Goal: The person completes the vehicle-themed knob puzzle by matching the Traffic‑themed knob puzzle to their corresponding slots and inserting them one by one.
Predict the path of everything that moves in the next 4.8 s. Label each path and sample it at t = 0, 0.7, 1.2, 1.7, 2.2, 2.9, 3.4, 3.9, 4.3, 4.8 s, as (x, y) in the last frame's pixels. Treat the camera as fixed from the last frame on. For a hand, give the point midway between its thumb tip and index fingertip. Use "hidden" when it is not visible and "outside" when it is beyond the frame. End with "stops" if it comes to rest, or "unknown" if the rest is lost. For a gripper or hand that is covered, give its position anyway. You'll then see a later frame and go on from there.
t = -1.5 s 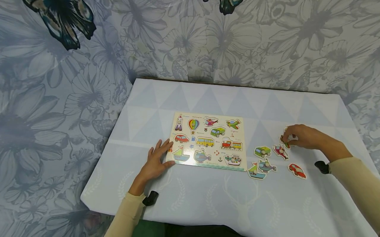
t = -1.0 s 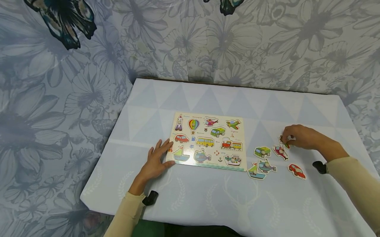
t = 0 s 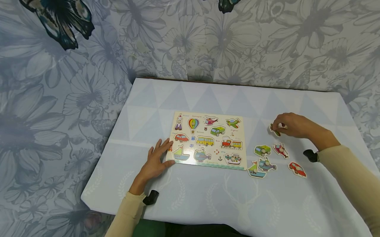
green airplane puzzle piece: (275, 130) (261, 124) (246, 120) (234, 123) stops
right hand: (277, 133) (262, 125) (246, 122) (235, 124) (232, 125) (232, 125) (243, 118) (263, 119) (279, 124) (288, 130)

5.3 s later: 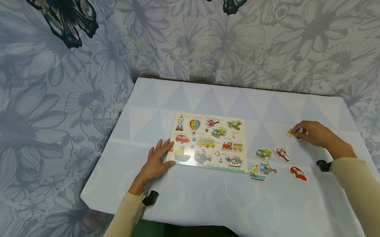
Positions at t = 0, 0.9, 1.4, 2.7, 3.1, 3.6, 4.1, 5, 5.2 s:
yellow bus puzzle piece: (296, 134) (291, 131) (277, 127) (227, 136) (215, 140) (207, 142) stops
right hand: (296, 135) (294, 131) (279, 129) (227, 137) (214, 142) (207, 144) (203, 145) (203, 145) (206, 144)

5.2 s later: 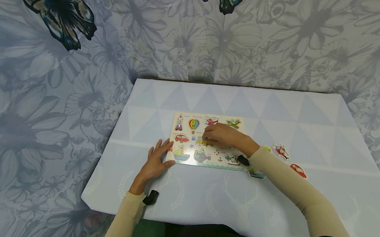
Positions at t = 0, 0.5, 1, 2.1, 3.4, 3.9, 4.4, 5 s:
pink helicopter puzzle piece: (281, 151) hidden hidden (281, 151) (276, 146) (266, 136) (250, 127) (228, 123)
right hand: (205, 143) (220, 140) (241, 137) (278, 149) (278, 151) (268, 140) (251, 130) (229, 124)

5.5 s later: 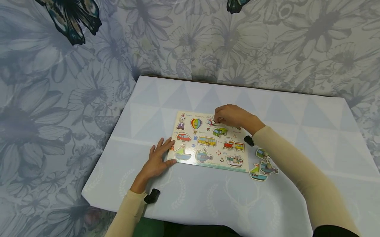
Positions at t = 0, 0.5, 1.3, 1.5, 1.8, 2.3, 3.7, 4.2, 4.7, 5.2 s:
right hand: (218, 123) (212, 125) (212, 124) (211, 124) (210, 122) (225, 123) (263, 151) (269, 158) (267, 161) (266, 158)

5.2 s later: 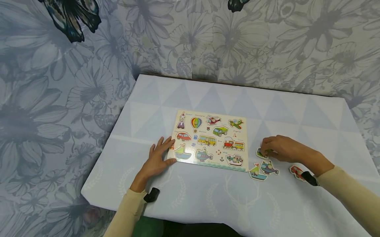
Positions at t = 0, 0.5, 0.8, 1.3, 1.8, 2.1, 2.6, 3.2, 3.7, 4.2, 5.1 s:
green truck puzzle piece: (264, 153) (256, 143) (249, 139) (238, 134) (227, 131) (222, 131) stops
right hand: (266, 158) (258, 148) (252, 144) (239, 138) (229, 135) (223, 134) (220, 134) (219, 135) (219, 135) (232, 130) (253, 143)

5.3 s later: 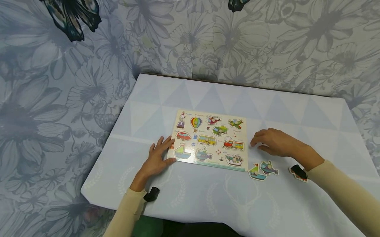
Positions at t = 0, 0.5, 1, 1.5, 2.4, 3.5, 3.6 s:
blue submarine puzzle piece: (269, 169) (269, 169) (269, 168) (269, 167) (261, 158) (219, 151) (216, 152)
right hand: (257, 149) (267, 163) (269, 169) (269, 172) (264, 162) (218, 153) (216, 153)

